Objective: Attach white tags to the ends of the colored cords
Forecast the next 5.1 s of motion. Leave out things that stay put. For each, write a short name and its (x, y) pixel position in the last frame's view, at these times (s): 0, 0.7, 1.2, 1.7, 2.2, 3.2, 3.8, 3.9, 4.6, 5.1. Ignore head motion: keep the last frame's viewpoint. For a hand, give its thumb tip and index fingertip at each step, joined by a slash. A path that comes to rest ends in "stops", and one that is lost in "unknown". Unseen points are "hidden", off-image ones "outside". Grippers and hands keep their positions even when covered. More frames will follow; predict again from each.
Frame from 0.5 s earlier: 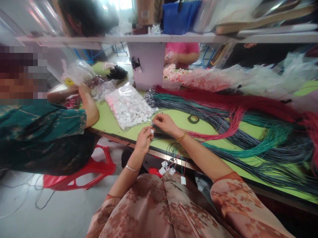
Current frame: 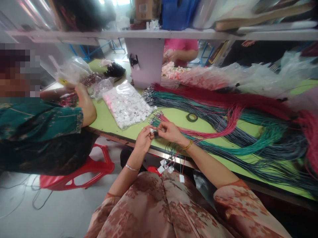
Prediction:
black tape roll: (191, 117) (191, 117) (191, 117) (191, 117) (191, 117) (191, 117) (177, 123) (174, 127) (167, 133) (165, 134)
small white plastic tag: (152, 131) (158, 132) (155, 129) (155, 130) (156, 130) (153, 133) (154, 137) (155, 138) (158, 133) hidden
left hand: (152, 129)/(151, 128) (158, 127)/(156, 129) (156, 127)/(155, 128) (155, 127)/(154, 128) (156, 127)/(156, 127) (160, 131)/(155, 133) (161, 138)/(162, 137) (162, 138)/(162, 139) (165, 130)/(161, 136) (163, 126)/(161, 133)
right hand: (159, 132)/(160, 133) (161, 132)/(163, 134) (169, 117)/(169, 119) (158, 119)/(159, 121) (161, 128)/(165, 132) (177, 121)/(177, 123) (179, 122)/(181, 127) (177, 124)/(179, 131) (170, 135)/(173, 139) (166, 137)/(169, 140)

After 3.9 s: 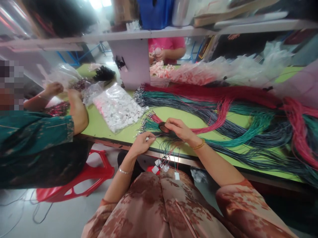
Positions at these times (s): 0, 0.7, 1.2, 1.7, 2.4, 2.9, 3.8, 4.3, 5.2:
black tape roll: (164, 127) (158, 134) (156, 135) (154, 134) (155, 134) (156, 127) (161, 144) (163, 152) (184, 115)
small white plastic tag: (147, 139) (150, 134) hidden hidden hidden hidden hidden hidden (160, 165)
left hand: (155, 139)/(155, 139) (157, 130)/(154, 137) (154, 127)/(153, 133) (151, 130)/(150, 133) (152, 130)/(151, 135) (154, 136)/(156, 140) (155, 140)/(155, 142) (154, 141)/(154, 144) (163, 168)/(168, 159)
right hand: (166, 124)/(169, 130) (161, 135)/(165, 138) (158, 138)/(161, 140) (158, 138)/(159, 140) (155, 137)/(156, 136) (151, 130)/(153, 128) (157, 138)/(160, 143) (157, 151)/(162, 154) (162, 123)/(161, 124)

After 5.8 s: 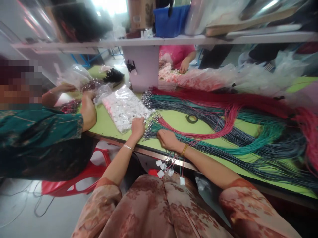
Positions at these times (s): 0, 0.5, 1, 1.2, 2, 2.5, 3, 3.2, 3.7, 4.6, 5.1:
small white plastic tag: hidden (136, 124) (144, 133) (145, 132) (147, 136) (144, 138) (148, 140) (148, 141) (148, 142) (148, 136) (150, 136)
left hand: (144, 123)/(145, 123) (140, 125)/(136, 122) (143, 131)/(141, 130) (145, 131)/(144, 130) (150, 136)/(148, 135) (149, 139)/(148, 138) (148, 139)/(148, 139) (148, 139)/(148, 139) (149, 141)/(149, 141) (147, 133)/(147, 133) (150, 134)/(150, 133)
right hand: (159, 137)/(159, 137) (148, 130)/(149, 132) (151, 132)/(152, 133) (152, 133)/(153, 134) (151, 137)/(153, 139) (164, 120)/(166, 124) (181, 115)/(183, 120) (173, 119)/(173, 118) (159, 132)/(160, 134) (153, 133)/(154, 135) (155, 136)/(159, 139)

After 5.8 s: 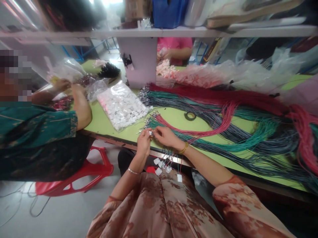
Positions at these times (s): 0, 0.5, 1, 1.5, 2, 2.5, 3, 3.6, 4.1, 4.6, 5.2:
small white plastic tag: hidden hidden hidden hidden hidden hidden hidden (133, 117) (135, 130) (142, 133) (148, 135)
left hand: (150, 130)/(151, 129) (151, 130)/(151, 130) (151, 131)/(151, 131) (149, 131)/(149, 131) (152, 132)/(153, 132) (160, 143)/(163, 140) (145, 125)/(146, 121) (137, 118)/(136, 114) (135, 128)/(134, 127) (142, 131)/(142, 130) (148, 134)/(147, 134)
right hand: (153, 133)/(157, 137) (163, 121)/(164, 122) (159, 117)/(160, 119) (157, 132)/(159, 134) (155, 134)/(158, 137) (157, 130)/(159, 133) (154, 137)/(153, 136) (153, 135)/(154, 135) (148, 131)/(149, 133) (148, 134)/(151, 138) (151, 136)/(152, 139)

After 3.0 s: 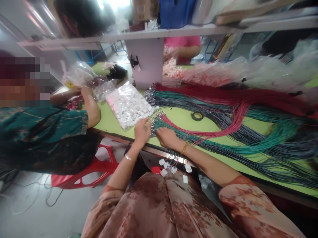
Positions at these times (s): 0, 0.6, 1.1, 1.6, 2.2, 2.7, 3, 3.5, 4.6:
small white plastic tag: hidden (140, 117) (142, 129) (148, 132) (154, 135) (152, 134) (152, 133) (152, 132) (157, 130)
left hand: (151, 124)/(152, 121) (143, 118)/(142, 114) (141, 128)/(140, 126) (148, 130)/(148, 130) (154, 133)/(153, 133) (152, 132)/(152, 132) (152, 131)/(152, 131) (152, 130)/(151, 129) (157, 128)/(156, 129)
right hand: (159, 137)/(159, 136) (159, 134)/(159, 135) (154, 131)/(155, 133) (154, 134)/(157, 137) (157, 136)/(158, 139) (166, 122)/(166, 123) (163, 119)/(164, 121) (158, 130)/(160, 132) (167, 120)/(169, 122)

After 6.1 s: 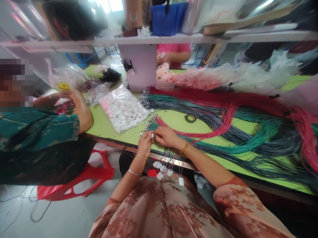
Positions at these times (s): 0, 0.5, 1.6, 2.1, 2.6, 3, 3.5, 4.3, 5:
small white plastic tag: hidden hidden hidden hidden hidden hidden (140, 129) (149, 137) (147, 137)
right hand: (156, 137)/(157, 138) (155, 137)/(157, 139) (153, 141)/(153, 143) (153, 141)/(153, 142) (152, 144)/(153, 144) (152, 144)/(153, 145) (150, 136)/(150, 137) (153, 139)/(154, 142) (160, 126)/(160, 126)

